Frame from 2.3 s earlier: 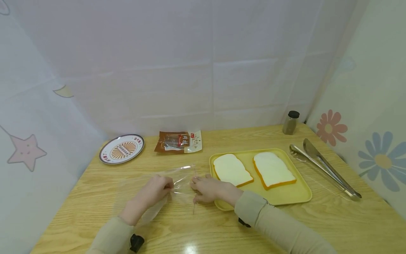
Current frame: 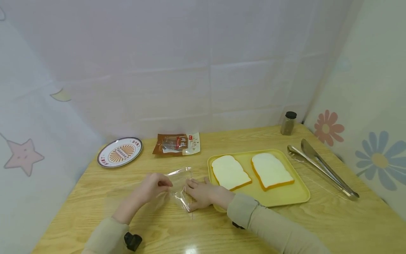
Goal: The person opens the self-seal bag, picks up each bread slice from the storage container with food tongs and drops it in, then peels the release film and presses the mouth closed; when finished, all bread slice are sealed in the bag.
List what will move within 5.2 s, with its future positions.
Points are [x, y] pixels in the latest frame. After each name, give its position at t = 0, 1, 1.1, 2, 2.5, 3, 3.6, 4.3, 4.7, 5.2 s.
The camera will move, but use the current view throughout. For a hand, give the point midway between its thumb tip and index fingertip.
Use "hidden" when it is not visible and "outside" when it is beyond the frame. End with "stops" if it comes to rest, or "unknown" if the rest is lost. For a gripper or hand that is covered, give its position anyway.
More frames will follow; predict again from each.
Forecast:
left hand: [165, 187] [160, 189] [161, 192] [164, 185] [159, 189] stops
right hand: [179, 200] [176, 197] [175, 197] [176, 198] [178, 201] [180, 197] [177, 196] [179, 199] [184, 194] [227, 172]

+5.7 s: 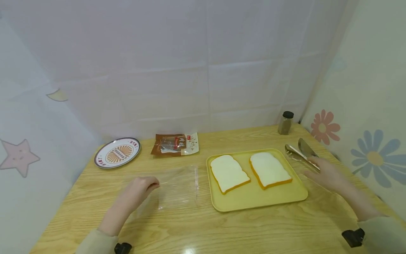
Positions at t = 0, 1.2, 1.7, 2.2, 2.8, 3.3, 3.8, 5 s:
metal food tongs: [319, 167] [320, 167] [324, 165] [325, 182] [323, 207] [316, 212] [309, 209] [293, 196]
right hand: [298, 166] [315, 172] [317, 169] [317, 187] [320, 215] [311, 219] [302, 216] [287, 202]

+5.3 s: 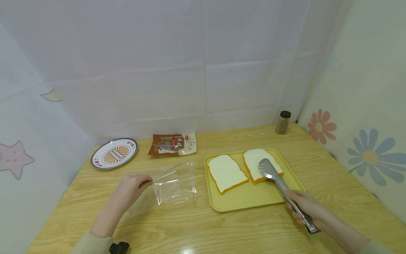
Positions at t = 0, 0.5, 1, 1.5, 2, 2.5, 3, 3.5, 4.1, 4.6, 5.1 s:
metal food tongs: [286, 192] [285, 189] [289, 189] [292, 189] [279, 184] [254, 186] [244, 187] [235, 186] [225, 186] [218, 185] [212, 185]
white bread slice with orange crust: [263, 165] [262, 165] [264, 166] [261, 167] [242, 166] [218, 179] [206, 185] [199, 187] [190, 189] [182, 188] [178, 188]
right hand: [279, 196] [276, 192] [280, 193] [285, 194] [275, 189] [253, 192] [242, 191] [233, 190] [223, 190] [215, 189] [210, 188]

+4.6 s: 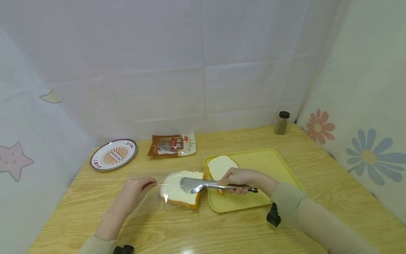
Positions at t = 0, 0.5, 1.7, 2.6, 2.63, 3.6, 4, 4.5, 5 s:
metal food tongs: [218, 186] [211, 185] [200, 184] [192, 182] [192, 181] [187, 183] [191, 180] [201, 175] [216, 172]
white bread slice with orange crust: [182, 188] [178, 188] [166, 189] [159, 186] [159, 186] [153, 190] [155, 190] [150, 189] [150, 189]
left hand: [151, 184] [152, 183] [151, 181] [152, 181] [152, 182] [151, 181] [144, 178] [138, 177] [139, 178]
right hand: [215, 189] [209, 189] [199, 187] [190, 185] [190, 185] [185, 185] [189, 183] [198, 179] [213, 176]

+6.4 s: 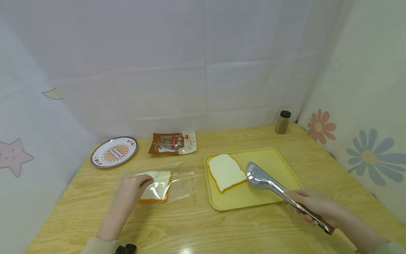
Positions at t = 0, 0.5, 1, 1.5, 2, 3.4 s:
metal food tongs: [285, 194] [284, 207] [275, 207] [269, 204] [261, 197] [251, 188]
right hand: [281, 201] [281, 213] [272, 214] [265, 210] [257, 205] [246, 195]

